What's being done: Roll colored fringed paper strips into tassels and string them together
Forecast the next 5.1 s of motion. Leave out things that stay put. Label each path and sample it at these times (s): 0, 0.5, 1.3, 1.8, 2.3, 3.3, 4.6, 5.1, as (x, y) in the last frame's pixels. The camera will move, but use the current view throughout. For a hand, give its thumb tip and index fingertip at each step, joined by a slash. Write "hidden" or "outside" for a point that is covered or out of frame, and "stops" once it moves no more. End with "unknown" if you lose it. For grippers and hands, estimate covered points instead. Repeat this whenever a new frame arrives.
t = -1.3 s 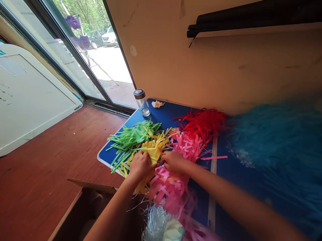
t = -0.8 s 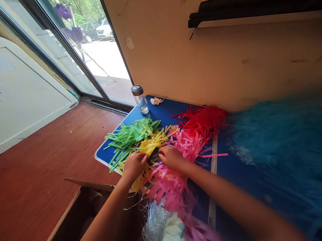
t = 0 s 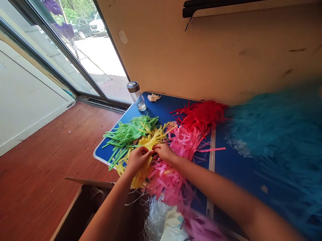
yellow fringed paper sheet: (149, 145) (149, 145) (150, 146) (150, 148) (150, 148) (106, 98) (252, 176) (246, 182)
left hand: (153, 150)/(149, 154) (152, 151)/(151, 154) (153, 154)/(150, 156) (152, 153)/(151, 156) (148, 156)/(146, 154) (82, 60)/(86, 67) (238, 181)/(245, 182) (236, 192)/(248, 198)
right hand: (154, 151)/(150, 150) (152, 151)/(152, 152) (154, 150)/(153, 154) (154, 152)/(153, 154) (153, 152)/(153, 154) (150, 168)/(154, 161) (301, 181)/(287, 165) (262, 210)/(250, 198)

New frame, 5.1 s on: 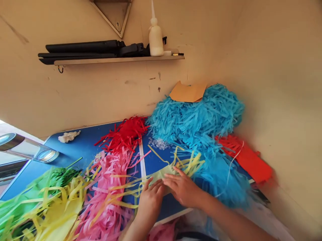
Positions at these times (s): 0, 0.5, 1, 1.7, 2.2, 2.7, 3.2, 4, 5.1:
yellow fringed paper sheet: (161, 175) (159, 179) (161, 182) (162, 182) (163, 179) (161, 179) (160, 178) stops
left hand: (158, 189)/(167, 187) (155, 203)/(160, 188) (154, 181)/(153, 186) (152, 180)/(150, 177) (156, 192)/(159, 186) (160, 189)/(159, 183) (151, 183)/(153, 186) (152, 176)/(149, 184) (155, 176)/(157, 178)
right hand: (173, 189)/(166, 186) (167, 189)/(169, 193) (170, 176)/(172, 181) (172, 174)/(173, 176) (171, 180)/(167, 181) (167, 179)/(170, 180) (166, 177)/(168, 178) (168, 171)/(171, 174) (162, 175)/(163, 174)

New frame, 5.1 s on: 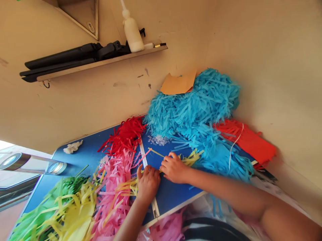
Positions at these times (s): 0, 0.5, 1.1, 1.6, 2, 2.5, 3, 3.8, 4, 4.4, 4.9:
yellow fringed paper sheet: (161, 171) (164, 170) (164, 170) (162, 171) (161, 171) (164, 171) (166, 169) (162, 171) (161, 172) (169, 193) (165, 203)
left hand: (157, 173)/(160, 174) (154, 176)/(155, 177) (154, 173)/(157, 173) (159, 174)/(162, 172) (157, 174)/(161, 173) (155, 177)/(156, 179) (157, 175)/(162, 173) (160, 173)/(161, 177) (159, 173)/(161, 176) (152, 184)/(157, 182) (157, 188)/(162, 183)
right hand: (164, 171)/(165, 170) (174, 164)/(175, 165) (175, 162)/(174, 161) (164, 167)/(165, 168) (164, 168)/(166, 170) (171, 165)/(173, 166) (172, 163)/(172, 163) (165, 169)/(167, 171) (163, 170)/(165, 170) (156, 184)/(160, 186) (156, 181)/(159, 180)

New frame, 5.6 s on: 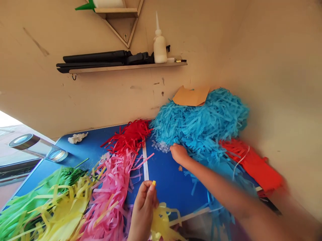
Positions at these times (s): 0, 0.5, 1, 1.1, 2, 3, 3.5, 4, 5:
yellow fringed paper sheet: (160, 214) (163, 215) (167, 220) (168, 220) (171, 220) (178, 202) (177, 203) (176, 204) (167, 227)
white string: (240, 161) (240, 161) (240, 161) (240, 161) (240, 161) (240, 161) (234, 160) (215, 146) (183, 192)
left hand: (155, 185)/(155, 189) (160, 188)/(161, 193) (167, 193)/(169, 192) (166, 194)/(166, 191) (168, 195)/(171, 195) unknown
right hand: (171, 151)/(171, 152) (164, 183)/(164, 180) (170, 187)/(170, 188) (171, 187)/(170, 188) (174, 191)/(174, 194) (177, 191)/(177, 194) (250, 144)/(249, 147) (213, 159)/(209, 163) (179, 166)/(177, 173)

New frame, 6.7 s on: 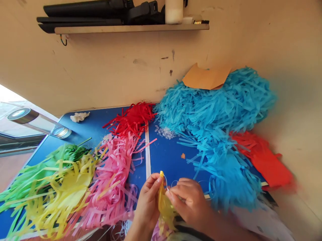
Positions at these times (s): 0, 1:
right hand: (170, 190)/(175, 204) (173, 182)/(173, 195)

